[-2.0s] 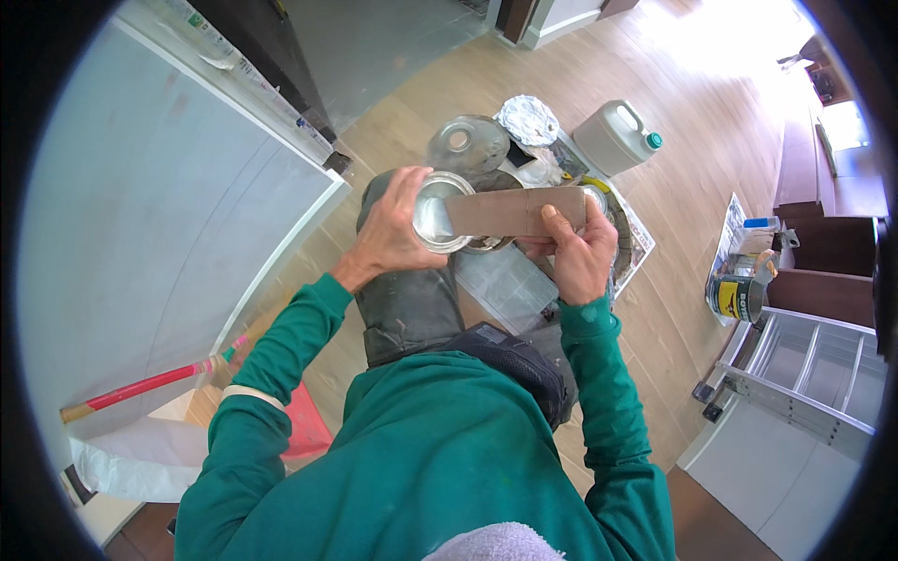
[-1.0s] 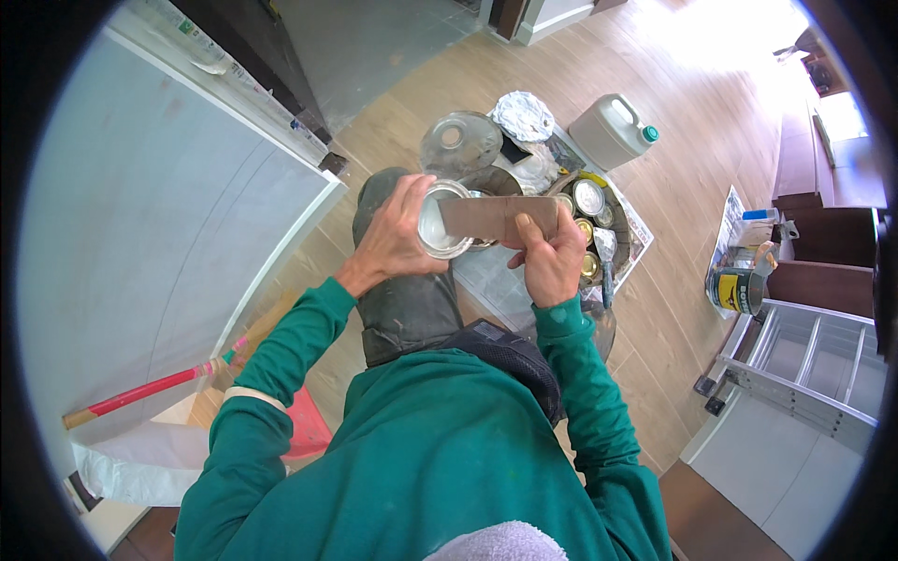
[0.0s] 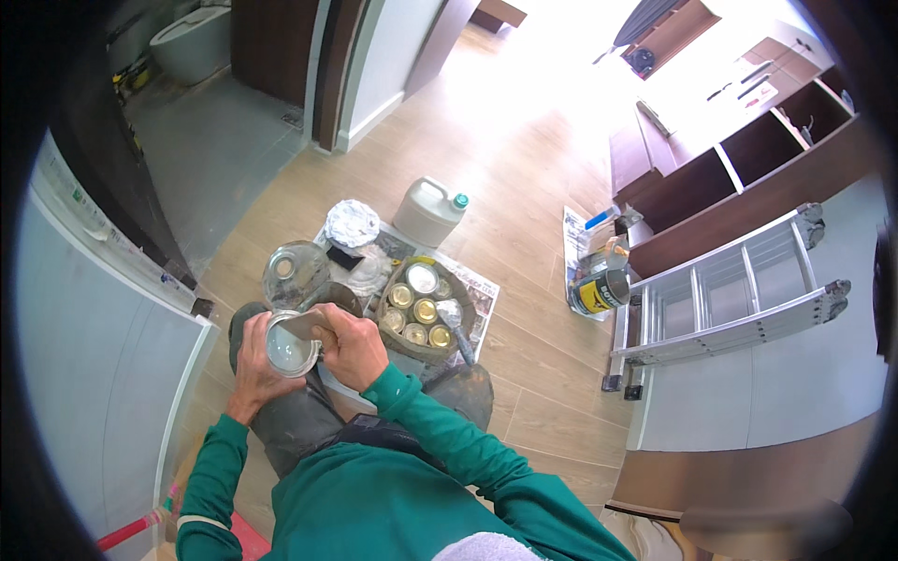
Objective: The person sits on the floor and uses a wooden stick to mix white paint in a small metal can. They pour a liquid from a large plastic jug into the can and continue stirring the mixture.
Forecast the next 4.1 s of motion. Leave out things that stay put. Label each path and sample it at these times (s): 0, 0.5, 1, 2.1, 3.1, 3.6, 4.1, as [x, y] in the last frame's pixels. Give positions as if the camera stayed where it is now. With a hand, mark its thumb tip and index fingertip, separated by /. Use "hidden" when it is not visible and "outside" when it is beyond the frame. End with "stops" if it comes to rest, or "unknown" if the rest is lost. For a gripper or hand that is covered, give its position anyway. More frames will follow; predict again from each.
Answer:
small metal paint can: [290, 344] [284, 343] [290, 339] [321, 312] [309, 310] stops
flat wooden stirring stick: [305, 324] [302, 327] [334, 329] [391, 313] [380, 310] [366, 328] [382, 329]
left hand: [297, 373]/[268, 311] [292, 370]/[263, 311] [301, 371]/[273, 306] [331, 339]/[295, 281] [324, 333]/[284, 280] stops
right hand: [316, 333]/[313, 312] [319, 337]/[313, 318] [351, 318]/[355, 308] [451, 306]/[452, 299] [441, 316]/[439, 306] [427, 339]/[418, 336] [433, 350]/[435, 332]

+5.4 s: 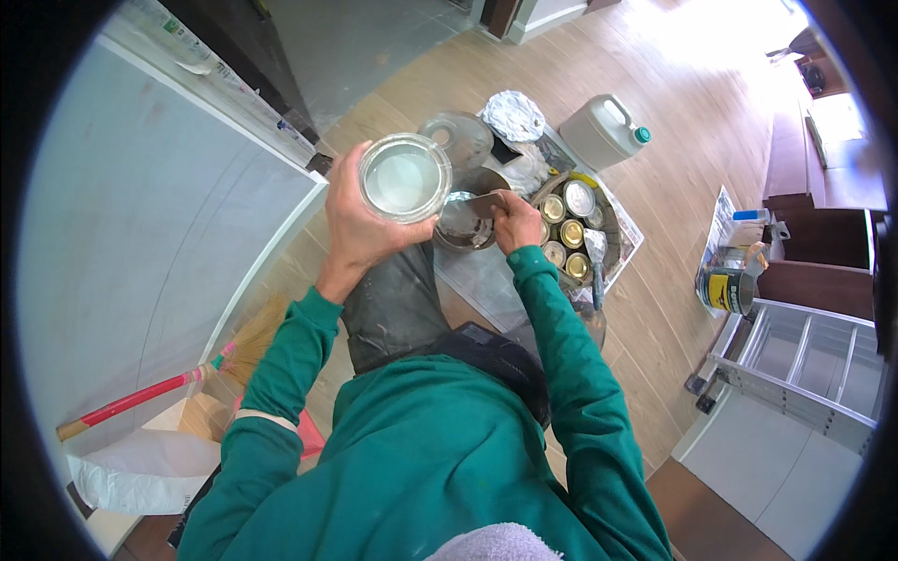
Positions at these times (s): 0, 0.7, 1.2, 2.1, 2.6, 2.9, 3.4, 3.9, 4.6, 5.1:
small metal paint can: [404, 178] [449, 233] [521, 286] stops
flat wooden stirring stick: [477, 209] [490, 195] [490, 195] [490, 195] [490, 195] [490, 195] [490, 195] [490, 195] [490, 195] [482, 200]
left hand: [427, 213]/[374, 141] [460, 269]/[429, 187] [514, 315]/[521, 245] [508, 302]/[518, 253] [563, 100]/[537, 73] [552, 115]/[540, 83] [532, 105]/[523, 72] [498, 118]/[485, 75] [520, 114]/[488, 96] [522, 103]/[499, 89]
right hand: [494, 208]/[495, 191] [564, 185]/[570, 151] [591, 379]/[594, 373] [603, 359]/[602, 354] [558, 289]/[555, 283] [522, 284]/[515, 273] outside [565, 285]/[562, 282] [544, 255]/[541, 253] [493, 191]/[502, 180]

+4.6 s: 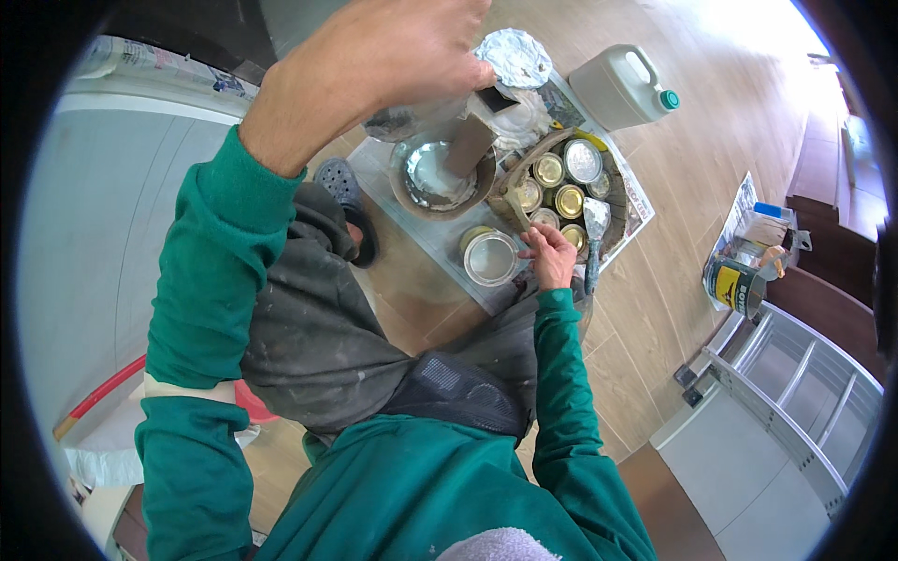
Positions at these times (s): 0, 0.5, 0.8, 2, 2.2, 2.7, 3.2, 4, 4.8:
flat wooden stirring stick: [466, 149] [459, 158] [450, 191] [433, 194] [431, 200] stops
left hand: [487, 55]/[439, 30] [490, 39]/[459, 20] [486, 37]/[462, 17] [505, 42]/[470, 17] [520, 44]/[475, 14] [511, 61]/[468, 26] [519, 75]/[473, 43] [516, 69]/[476, 42] [502, 87]/[482, 48]
right hand: [533, 225]/[530, 221] [474, 146]/[486, 134] [466, 200]/[465, 190] [451, 211]/[449, 204] [429, 227]/[435, 221] [536, 264]/[540, 258] [554, 207]/[558, 206] [576, 179]/[571, 173] [587, 176]/[581, 172]

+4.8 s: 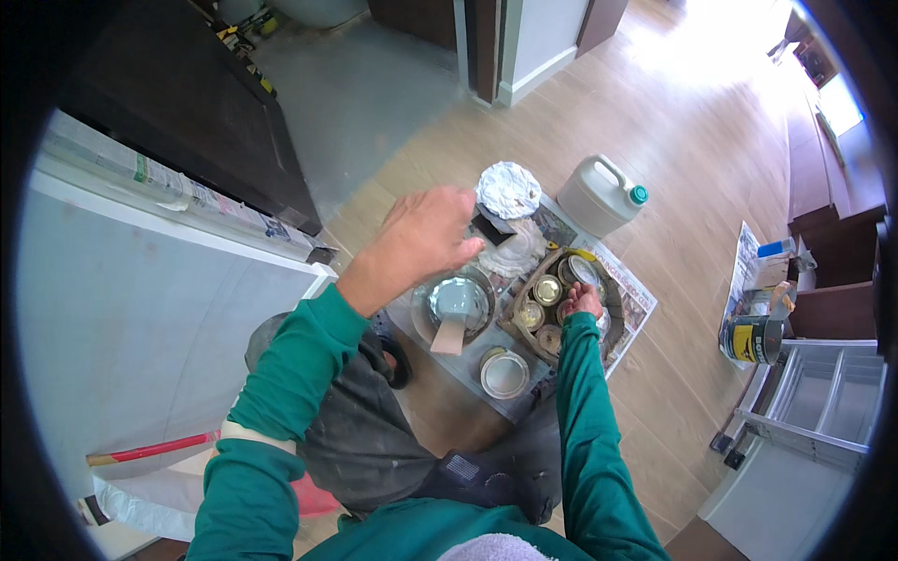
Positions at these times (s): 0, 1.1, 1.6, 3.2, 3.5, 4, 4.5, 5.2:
large plastic jug with red label: [600, 196] [600, 196] [600, 196] [604, 202] [636, 186] [603, 363] [592, 358] [543, 343]
green screw cap: [638, 195] [638, 195] [638, 195] [657, 180] [647, 123] [549, 356] [526, 324] [491, 277]
small round paint can lid: [585, 273] [505, 371] stops
left hand: [477, 243]/[458, 214] [507, 254]/[493, 217] [506, 249]/[493, 210] [441, 205]/[432, 172] [522, 165]/[504, 143] [541, 330]/[588, 331] [574, 352]/[567, 305] [529, 264]/[494, 246]
right hand: [588, 285]/[582, 282] [487, 393]/[494, 391] [496, 377]/[504, 369] [643, 169]/[632, 166] [676, 155]/[669, 163] [622, 342]/[620, 320] [605, 328]/[605, 310] [556, 306]/[566, 295]

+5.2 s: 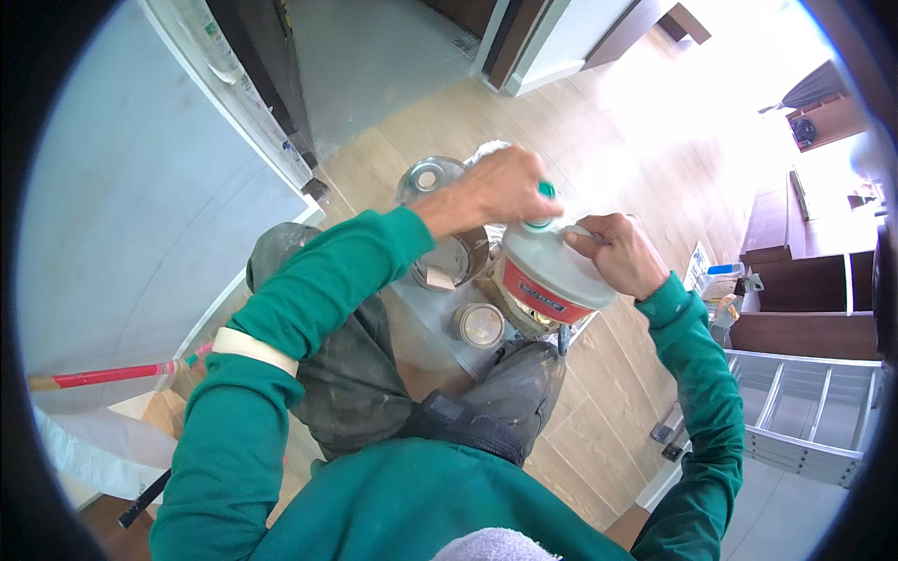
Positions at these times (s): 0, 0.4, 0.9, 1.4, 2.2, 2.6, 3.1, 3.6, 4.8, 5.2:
large plastic jug with red label: [554, 271] [517, 275] [511, 283] [511, 285] [515, 286] [516, 286] [546, 245] [557, 229] [590, 198] [578, 163]
green screw cap: [543, 194] [512, 89] [502, 84] [502, 88] [507, 94] [504, 101] [519, 173] [557, 176] [626, 142] [608, 128]
left hand: [553, 203]/[522, 187] [546, 90]/[513, 90] [537, 91]/[503, 97] [533, 93]/[502, 97] [538, 99]/[504, 103] [541, 105]/[507, 111] [542, 188]/[513, 174] [540, 182]/[512, 172] [548, 146]/[564, 125] [519, 132]/[521, 110]
right hand: [570, 240]/[573, 237] [522, 251]/[539, 249] [503, 257]/[516, 250] [502, 254]/[506, 249] [497, 254]/[499, 250] [499, 254]/[501, 248] [563, 213]/[560, 213] [546, 211]/[558, 219] [609, 160]/[615, 174] [594, 146]/[592, 154]

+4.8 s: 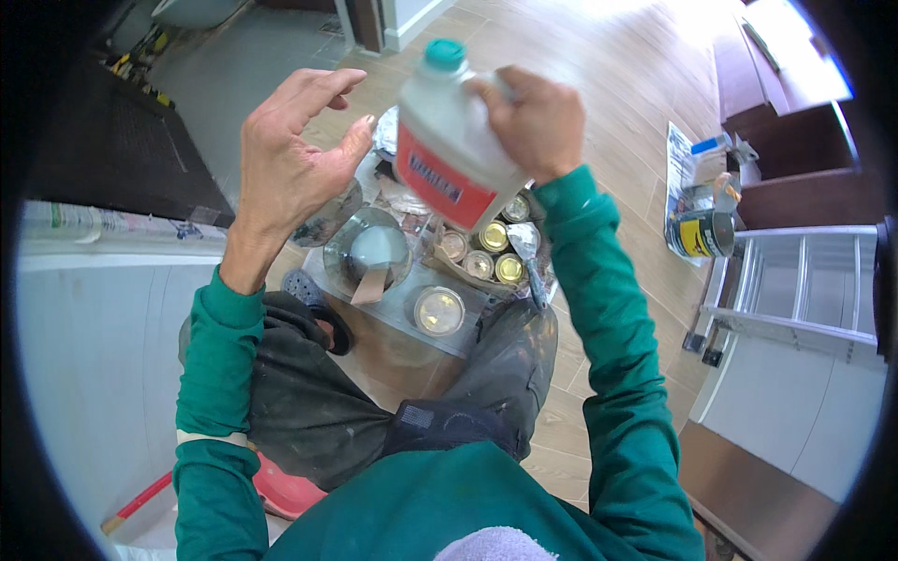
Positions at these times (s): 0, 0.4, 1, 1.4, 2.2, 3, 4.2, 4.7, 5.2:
flat wooden stirring stick: [370, 283] [370, 283] [370, 283] [368, 283] [380, 270] [387, 247] [399, 278] [412, 254] [386, 276]
large plastic jug with red label: [456, 144] [478, 93] [477, 123] stops
green screw cap: [445, 55] [490, 40] [492, 78] stops
large round metal can top with hole: [327, 217] [327, 217] [327, 217] [327, 217] [327, 217] [345, 224] [351, 230] stops
left hand: [357, 119]/[360, 83] [315, 125]/[307, 100] [310, 116]/[294, 100] [327, 99]/[301, 114] [320, 161]/[302, 147] [339, 212]/[345, 204] [355, 212]/[358, 203] stops
right hand: [468, 82]/[493, 95] [491, 66]/[494, 75] [499, 111]/[516, 99] [376, 315]/[374, 301] [391, 280]/[390, 277] [406, 263]/[394, 253] [412, 296]/[408, 286] [425, 279]/[425, 264] [405, 295]/[406, 280]

